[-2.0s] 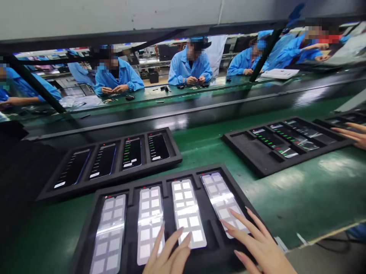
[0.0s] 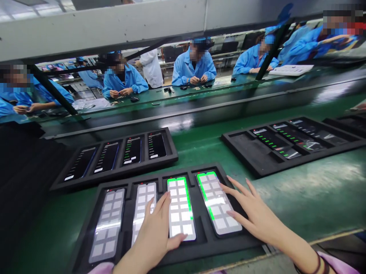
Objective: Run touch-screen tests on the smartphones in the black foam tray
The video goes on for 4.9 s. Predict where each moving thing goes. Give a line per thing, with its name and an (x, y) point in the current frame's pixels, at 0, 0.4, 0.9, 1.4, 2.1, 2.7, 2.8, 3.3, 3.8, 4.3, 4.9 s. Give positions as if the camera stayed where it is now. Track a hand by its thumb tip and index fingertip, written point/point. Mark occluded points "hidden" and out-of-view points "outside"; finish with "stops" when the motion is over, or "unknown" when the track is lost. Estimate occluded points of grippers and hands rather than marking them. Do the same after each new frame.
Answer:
left hand: (180, 230)/(172, 198) (167, 252)/(175, 230) (167, 259)/(183, 241) (191, 261)/(197, 228) (187, 270)/(174, 209) (189, 252)/(177, 199) (181, 246)/(171, 199) (208, 230)/(188, 189) (182, 218)/(172, 187) (190, 226)/(181, 189) (181, 260)/(188, 237)
right hand: (226, 209)/(220, 187) (252, 254)/(238, 220) (258, 253)/(237, 227) (234, 263)/(216, 222) (234, 233)/(224, 205) (221, 222)/(215, 192) (225, 218)/(219, 190) (205, 211)/(203, 181) (218, 200)/(215, 177) (215, 208)/(209, 181) (249, 266)/(230, 222)

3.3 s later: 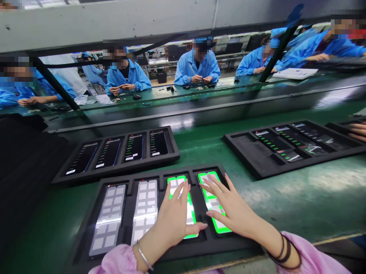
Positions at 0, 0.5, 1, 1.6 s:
left hand: (208, 229)/(189, 188) (182, 216)/(173, 186) (190, 224)/(182, 187) (180, 257)/(188, 235)
right hand: (206, 210)/(205, 180) (218, 200)/(217, 177) (215, 208)/(211, 180) (248, 266)/(230, 222)

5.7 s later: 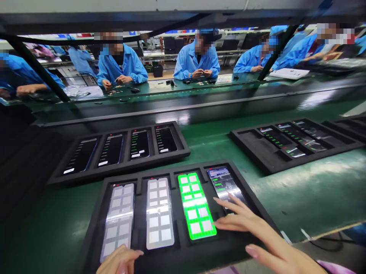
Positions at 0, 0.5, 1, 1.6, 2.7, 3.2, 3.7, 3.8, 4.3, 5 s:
right hand: (241, 251)/(219, 226) (170, 273)/(153, 244) unknown

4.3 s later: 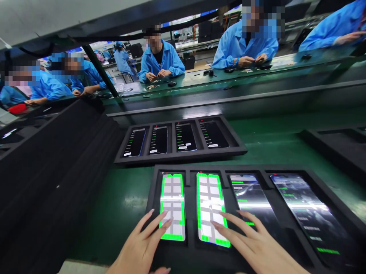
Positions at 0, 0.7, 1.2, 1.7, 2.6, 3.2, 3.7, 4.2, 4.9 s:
left hand: (170, 268)/(172, 222) (184, 237)/(184, 202) (170, 223)/(170, 195) (177, 206)/(177, 183) (173, 205)/(175, 182) outside/(175, 233) (159, 262)/(165, 225) (145, 197)/(148, 186) (145, 169)/(147, 166)
right hand: (229, 273)/(210, 226) (208, 242)/(198, 204) (225, 229)/(214, 196) (203, 214)/(200, 185) (210, 211)/(205, 181) (222, 267)/(207, 219) outside/(198, 237) unknown

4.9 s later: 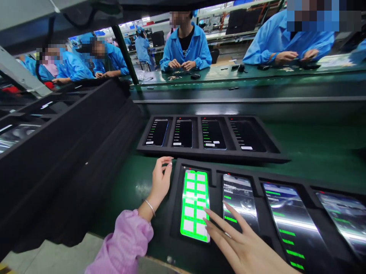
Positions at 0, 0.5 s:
right hand: outside/(204, 229) outside/(204, 250)

